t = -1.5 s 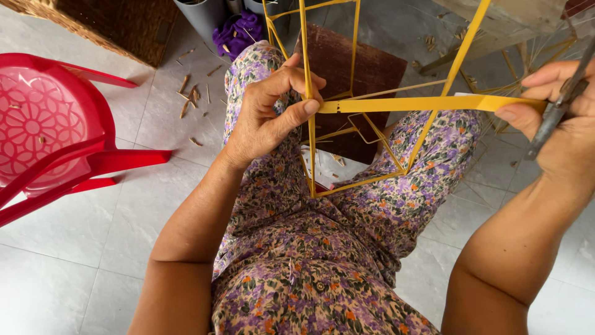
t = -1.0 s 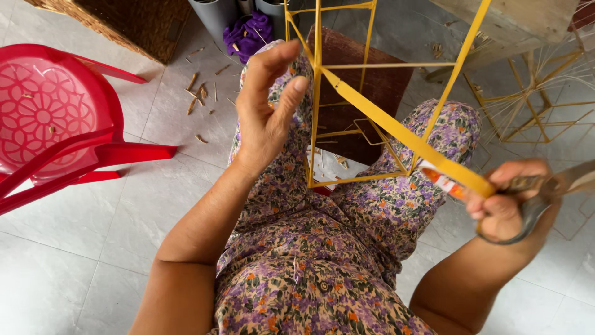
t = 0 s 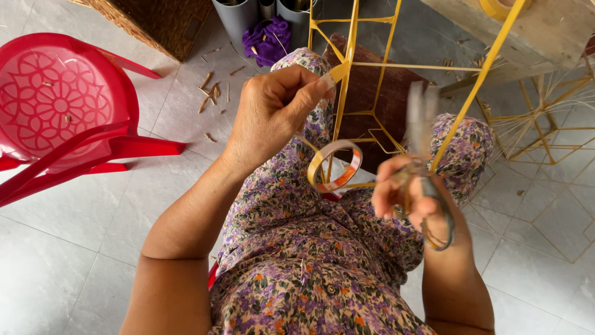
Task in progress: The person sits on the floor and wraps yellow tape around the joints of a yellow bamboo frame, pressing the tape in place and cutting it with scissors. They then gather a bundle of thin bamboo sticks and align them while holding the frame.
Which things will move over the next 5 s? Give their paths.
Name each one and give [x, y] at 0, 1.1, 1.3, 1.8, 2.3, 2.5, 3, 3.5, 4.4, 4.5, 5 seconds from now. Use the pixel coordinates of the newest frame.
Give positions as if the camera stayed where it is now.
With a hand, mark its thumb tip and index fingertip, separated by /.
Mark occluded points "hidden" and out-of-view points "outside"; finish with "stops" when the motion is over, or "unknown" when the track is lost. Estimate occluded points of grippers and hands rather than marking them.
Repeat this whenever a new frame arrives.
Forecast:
yellow bamboo frame: [390, 84] [390, 84] [390, 84] [390, 84] [390, 84] [390, 84] [400, 67] [378, 52] [395, 100] [404, 100] [392, 100]
nearly empty tape roll: [335, 166] [338, 148] [257, 127] [218, 97] [221, 79] [222, 72] [240, 78] stops
full yellow tape roll: [504, 6] [504, 6] [504, 6] [504, 6] [504, 6] [504, 6] [504, 6] [504, 6] [559, 18] [562, 49] [543, 195]
metal scissors: [420, 167] [400, 111] [408, 100] [420, 114] [419, 122] [412, 126] [412, 140] [527, 35] outside outside outside
left hand: [324, 82]/[328, 95] [267, 73]/[285, 82] [184, 48]/[213, 58] [163, 53]/[169, 61] [191, 20]/[184, 26] [208, 17]/[202, 17] [322, 115]/[332, 94] [318, 113]/[335, 96] [321, 159]/[335, 143] [323, 154]/[333, 132] [323, 134]/[321, 101]
right hand: [423, 206]/[380, 175] [388, 132]/[365, 128] [402, 116]/[377, 116] [412, 134]/[386, 128] [410, 145]/[385, 135] [401, 148]/[378, 138] [392, 165]/[378, 149] outside [561, 46]/[591, 35] [566, 89]/[594, 82] [566, 244]/[562, 214]

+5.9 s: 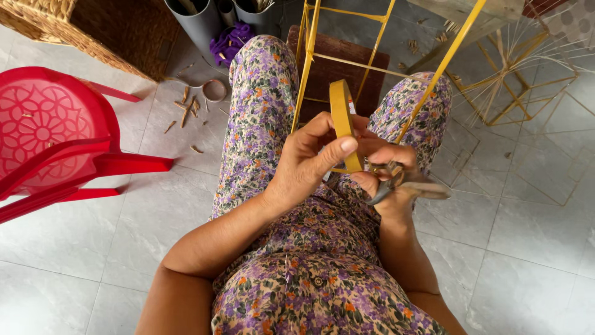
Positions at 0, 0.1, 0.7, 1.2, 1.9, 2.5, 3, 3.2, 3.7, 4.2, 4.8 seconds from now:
full yellow tape roll: [346, 126] [345, 130] [343, 117] [348, 140] [356, 120] [323, 124] [324, 159] [329, 166] [346, 133] [359, 138] [364, 149]
metal scissors: [402, 182] [395, 188] [421, 165] [411, 158] [426, 153] [520, 149] [466, 16] outside outside hidden hidden
left hand: [351, 145]/[361, 129] [341, 131]/[359, 130] [346, 170]/[357, 152] [349, 193]/[348, 170] [338, 162]/[343, 141] [316, 168]/[327, 153] [306, 195]/[323, 184] [309, 200]/[323, 189] [334, 187]/[349, 170] [353, 201]/[367, 168] [363, 210]/[366, 181]
right hand: [355, 177]/[376, 156] [350, 181]/[371, 161] [369, 175]/[386, 150] [358, 170]/[378, 142] [369, 163]/[392, 141] [474, 154]/[490, 115] [448, 22]/[476, 2] [439, 8]/outside outside [434, 168]/[443, 142] [383, 182]/[403, 145]

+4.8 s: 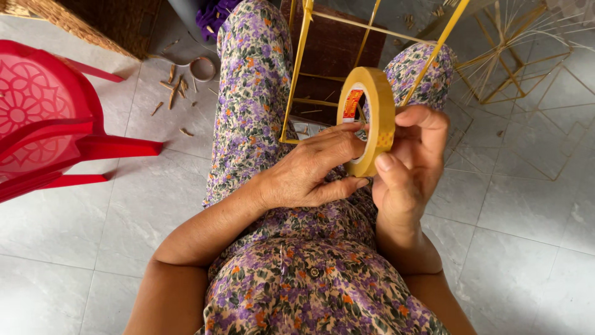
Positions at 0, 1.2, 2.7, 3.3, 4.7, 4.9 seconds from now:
full yellow tape roll: [365, 122] [332, 114] [324, 113] [321, 113] [342, 129] [341, 138]
left hand: [362, 188]/[366, 158] [328, 166]/[334, 144] [318, 164]/[333, 141] [314, 160]/[327, 140] [315, 172]/[335, 152] [312, 173]/[335, 154]
right hand: [384, 158]/[405, 119] [361, 142]/[361, 119] [349, 146]/[352, 119] [350, 135]/[346, 114] [376, 152]/[389, 111] [382, 171]/[375, 132]

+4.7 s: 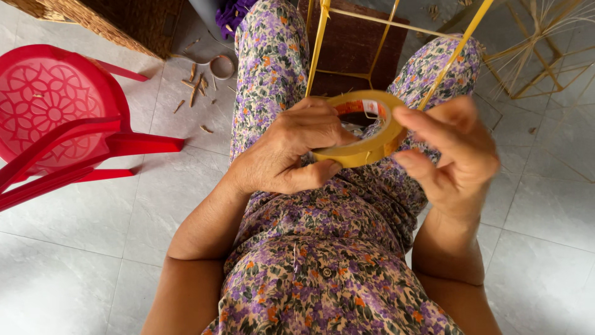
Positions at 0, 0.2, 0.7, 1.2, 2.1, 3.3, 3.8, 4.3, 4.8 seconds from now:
yellow bamboo frame: [381, 42] [381, 42] [381, 42] [381, 42] [381, 42] [381, 42] [381, 42] [374, 24] [378, 17]
full yellow tape roll: [358, 128] [357, 138] [387, 109] [400, 107] [397, 106] [377, 113] [360, 133] [387, 60] [398, 59]
left hand: [330, 171]/[351, 151] [327, 172]/[351, 154] [350, 145]/[342, 126] [358, 148]/[350, 133] [364, 150]/[354, 123] [352, 139]/[339, 127] [333, 119]/[325, 112] [317, 23]/[301, 14] [329, 24]/[346, 20]
right hand: [394, 152]/[408, 111] [399, 172]/[393, 131] [374, 169]/[401, 139] [364, 159]/[399, 141] [368, 158]/[402, 136] [358, 154]/[389, 132] [368, 143]/[379, 131] [424, 88]/[406, 92] [443, 70]/[417, 83]

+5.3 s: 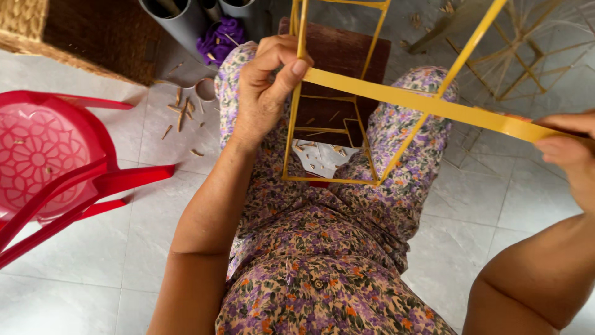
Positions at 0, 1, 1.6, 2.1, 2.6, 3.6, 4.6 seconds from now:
yellow bamboo frame: [353, 88] [365, 82] [364, 81] [359, 77] [353, 76] [348, 69] [375, 61]
full yellow tape roll: [544, 133] [462, 88] [451, 85] [439, 76] [436, 77] [387, 112] [369, 131]
metal scissors: hidden hidden hidden hidden hidden outside [445, 144]
left hand: [306, 64]/[308, 70] [310, 76]/[307, 56] [307, 79]/[310, 70] [410, 100]/[428, 72] [414, 112]/[402, 106] [402, 144]/[400, 126] [402, 95]/[397, 81]
right hand: [532, 138]/[520, 128] [455, 103]/[469, 88] [443, 101]/[457, 91] [431, 95]/[445, 86] [429, 103]/[443, 93] outside [425, 203]/[420, 149]

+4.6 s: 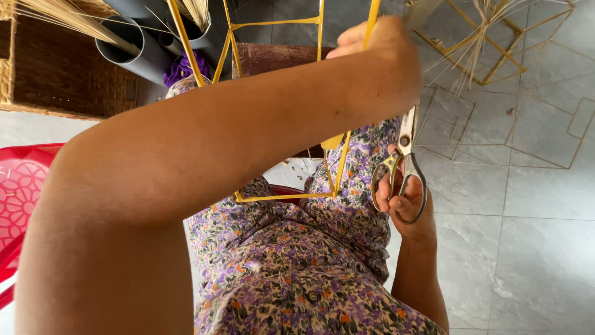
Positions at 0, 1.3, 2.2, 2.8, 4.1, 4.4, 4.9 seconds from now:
full yellow tape roll: [333, 140] hidden [417, 62] outside [319, 146] [313, 146] [309, 156]
metal scissors: [405, 144] [372, 156] [373, 135] [420, 86] [391, 123] [383, 119] [371, 130]
left hand: [359, 101]/[352, 87] [380, 65]/[393, 42] [390, 68]/[413, 37] outside [276, 194]/[273, 151] [261, 164]/[245, 115] [270, 172]/[278, 130]
right hand: [395, 206]/[390, 150] [382, 201]/[364, 157] [371, 163]/[362, 135] [387, 107]/[412, 76] [353, 152]/[382, 116] [351, 155]/[367, 124] [344, 165]/[351, 131]

